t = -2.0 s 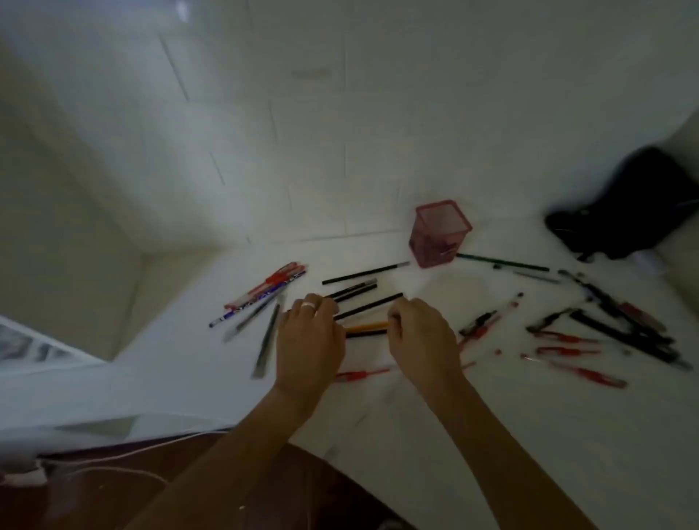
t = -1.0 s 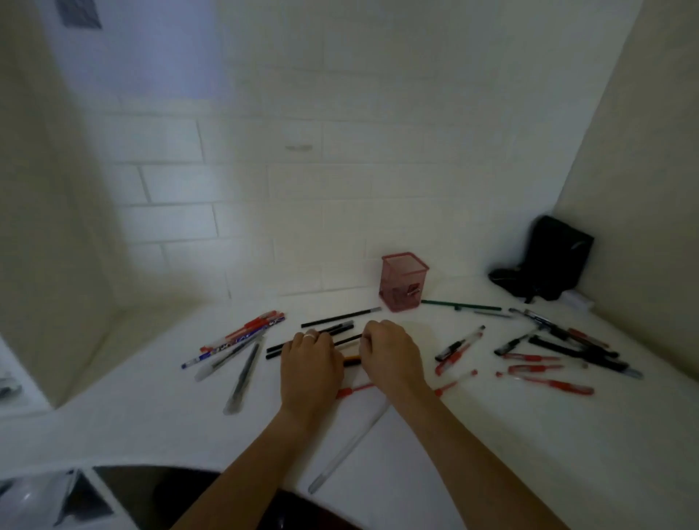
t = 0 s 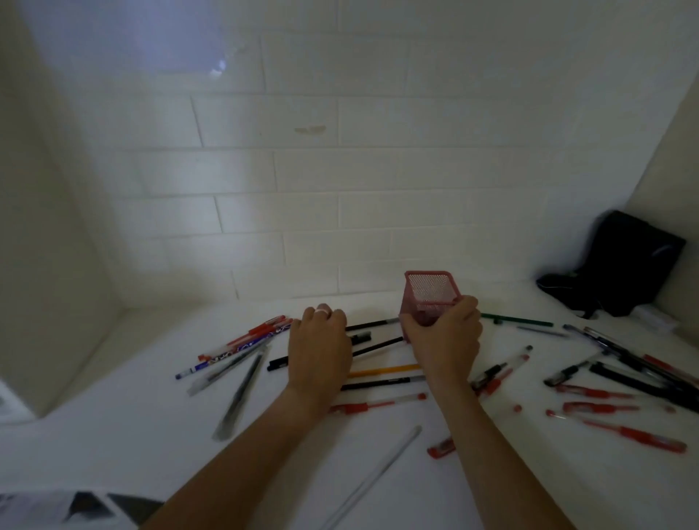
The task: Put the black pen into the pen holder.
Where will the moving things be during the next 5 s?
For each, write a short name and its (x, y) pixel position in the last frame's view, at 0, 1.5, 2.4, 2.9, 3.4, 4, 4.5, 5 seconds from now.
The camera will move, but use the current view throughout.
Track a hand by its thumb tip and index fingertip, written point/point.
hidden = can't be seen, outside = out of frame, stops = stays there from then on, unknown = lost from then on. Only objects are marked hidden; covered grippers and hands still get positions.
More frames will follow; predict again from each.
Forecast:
black pencil with silver end: (358, 326) (447, 274) stops
black pencil with silver end: (355, 338) hidden (365, 281) (436, 266) (439, 274) stops
bunch of black pens: (360, 349) (360, 349) (360, 349) (360, 349) (360, 349) (364, 346) (343, 246) (423, 191)
left hand: (334, 331)/(341, 325) (422, 262)/(414, 268) (362, 287)/(363, 282) (439, 272)/(432, 262) (421, 262)/(418, 260) (361, 357)/(345, 348) (345, 248)/(347, 252) (428, 185)/(429, 185)

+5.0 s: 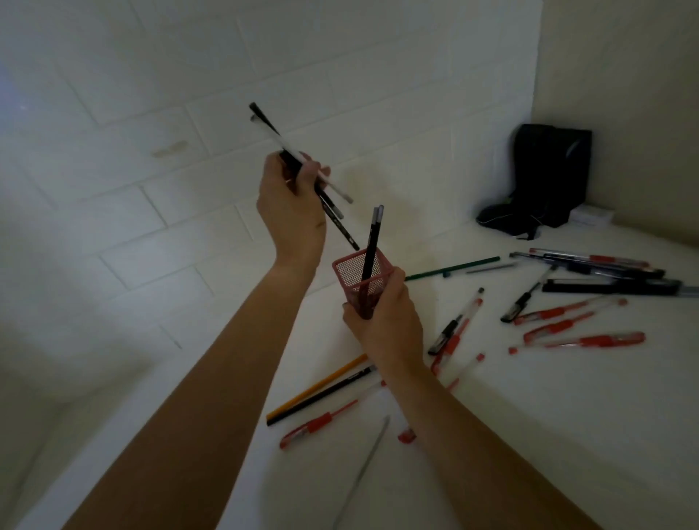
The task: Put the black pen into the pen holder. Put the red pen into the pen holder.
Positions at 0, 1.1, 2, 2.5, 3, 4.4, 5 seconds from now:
bunch of black pens: (304, 175) (350, 241) (357, 243) (360, 257) stops
pair of red gel pens: (193, 387) (193, 387) (193, 387) (193, 387) (207, 368) (360, 246) (357, 244)
left hand: (308, 166)/(309, 165) (367, 223)/(359, 222) (381, 211)/(385, 232) (352, 248)/(338, 251) (219, 376)/(194, 376) (364, 247)/(354, 253) (380, 239)/(357, 245)

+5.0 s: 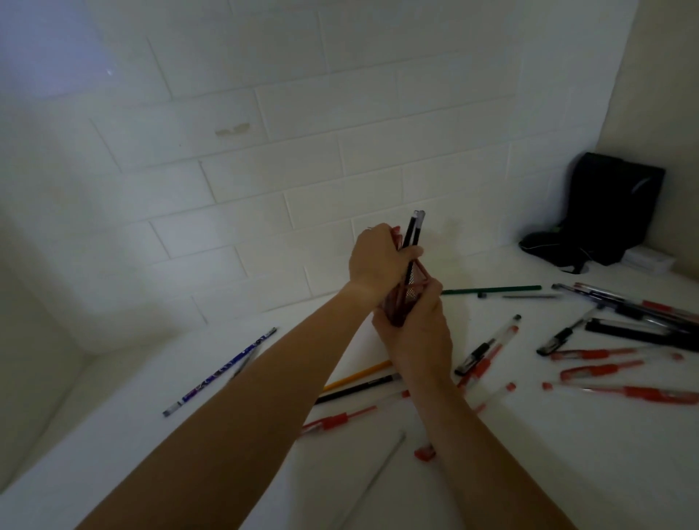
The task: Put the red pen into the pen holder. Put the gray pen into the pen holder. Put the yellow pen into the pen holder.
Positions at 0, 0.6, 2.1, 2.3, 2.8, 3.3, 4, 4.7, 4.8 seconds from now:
pair of gray pens: (247, 360) (247, 360) (305, 277) (370, 209) (406, 240) (399, 253) (378, 274) stops
blue patterned pencil: (221, 372) (208, 378) hidden hidden (236, 359) (236, 359) (258, 299) (348, 381) (345, 385)
left hand: (421, 247)/(397, 250) (259, 363)/(220, 355) (305, 251)/(301, 248) (366, 181)/(367, 172) (401, 227)/(403, 222) (410, 263)/(401, 225) (281, 300)/(279, 290) (364, 376)/(352, 373) (375, 392)/(357, 367)

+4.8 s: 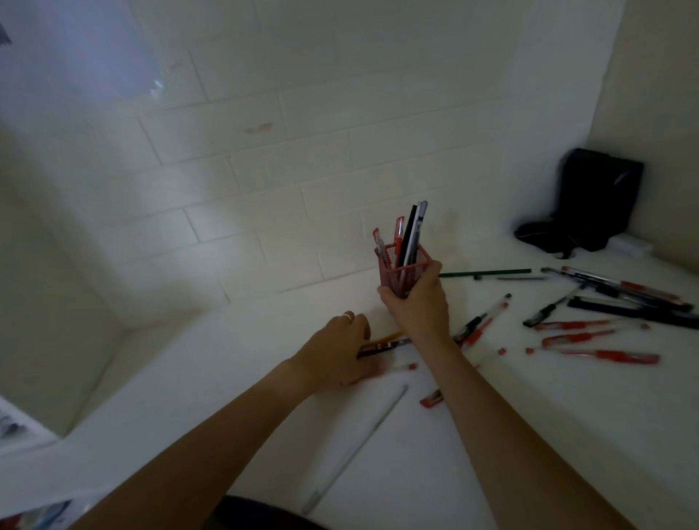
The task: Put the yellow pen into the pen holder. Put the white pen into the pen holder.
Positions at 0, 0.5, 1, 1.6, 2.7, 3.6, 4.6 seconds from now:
pink mesh pen holder: (402, 270) (405, 280) (406, 278) (416, 278) (400, 291) stops
blue patterned pencil: (355, 350) (337, 344) (339, 223) (395, 233) (388, 236) stops
yellow and black pencils: (369, 349) (372, 335) (350, 225) (405, 226) (407, 242) stops
red gel pen: (377, 375) (377, 375) (377, 375) (377, 375) (386, 395) (459, 329) hidden
bunch of red and black gel pens: (481, 326) (481, 326) (481, 326) (481, 326) (489, 328) (465, 347) (464, 368)
left hand: (381, 357)/(365, 337) (358, 330)/(364, 328) (338, 227)/(339, 225) (404, 234)/(399, 239) (389, 406)/(370, 377) (457, 328)/(458, 329) (468, 362)/(455, 356)
right hand: (381, 287)/(419, 266) (384, 297)/(426, 270) (386, 295)/(427, 275) (381, 294)/(425, 277) (449, 334)/(451, 338) (471, 344)/(466, 333) (487, 338)/(494, 341)

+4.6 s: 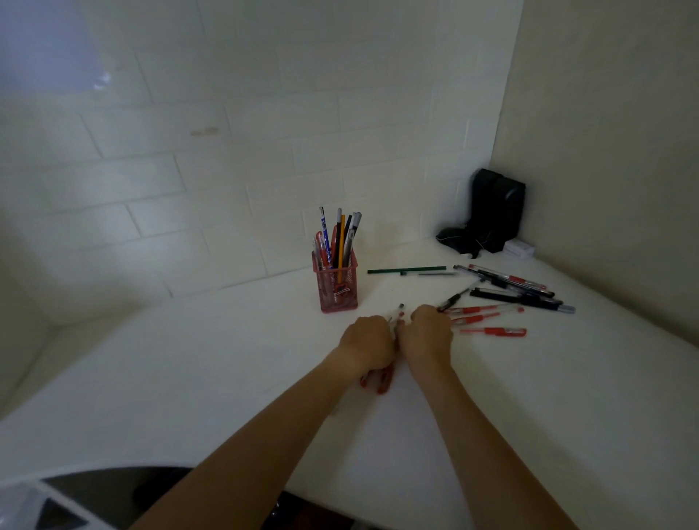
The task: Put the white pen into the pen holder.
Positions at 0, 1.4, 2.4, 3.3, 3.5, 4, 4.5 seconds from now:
white pen: hidden hidden (337, 293) (352, 239) (354, 228) (341, 234) (351, 238)
bunch of red and black gel pens: (389, 350) (364, 278) (350, 284) (330, 231) (330, 238) (326, 233) (335, 242)
left hand: (388, 340)/(379, 337) (352, 268)/(365, 259) (320, 250)/(348, 259) (337, 285)/(325, 258) (336, 284)/(321, 252) (332, 282)/(300, 252) (339, 284)/(310, 253)
right hand: (405, 321)/(411, 324) (354, 254)/(335, 248) (394, 249)/(380, 251) (315, 221)/(328, 222) (323, 232)/(363, 208) (309, 244)/(315, 243) (308, 243)/(325, 246)

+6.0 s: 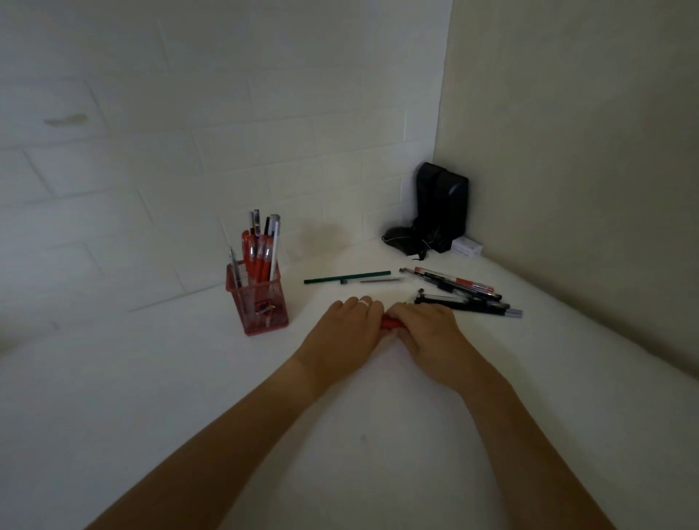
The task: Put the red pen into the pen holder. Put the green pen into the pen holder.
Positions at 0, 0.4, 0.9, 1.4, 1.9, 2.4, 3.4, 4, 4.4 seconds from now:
bunch of three red gel pens: (391, 322) (279, 233) (216, 213) (235, 230) (245, 239) (257, 257) stops
green pencil bunched with pens: (347, 278) (347, 278) (347, 278) (347, 278) (347, 278) (347, 278) (368, 300) (361, 308) (353, 297)
black gel pen: (377, 310) (377, 310) (377, 310) (377, 310) (377, 310) (377, 310) (377, 310) (361, 316) (347, 299)
left hand: (388, 324)/(370, 324) (299, 231)/(280, 210) (230, 199)/(224, 213) (243, 220)/(240, 232) (262, 263)/(252, 237) (288, 272)/(238, 224) (358, 305)/(352, 301) (355, 323)/(344, 312) (356, 309)/(351, 309)
right hand: (394, 326)/(386, 322) (297, 254)/(287, 252) (289, 238)/(286, 230) (269, 250)/(270, 243) (225, 234)/(255, 221) (290, 248)/(300, 244) (394, 313)/(384, 283) (387, 312)/(370, 285) (368, 274)/(373, 268)

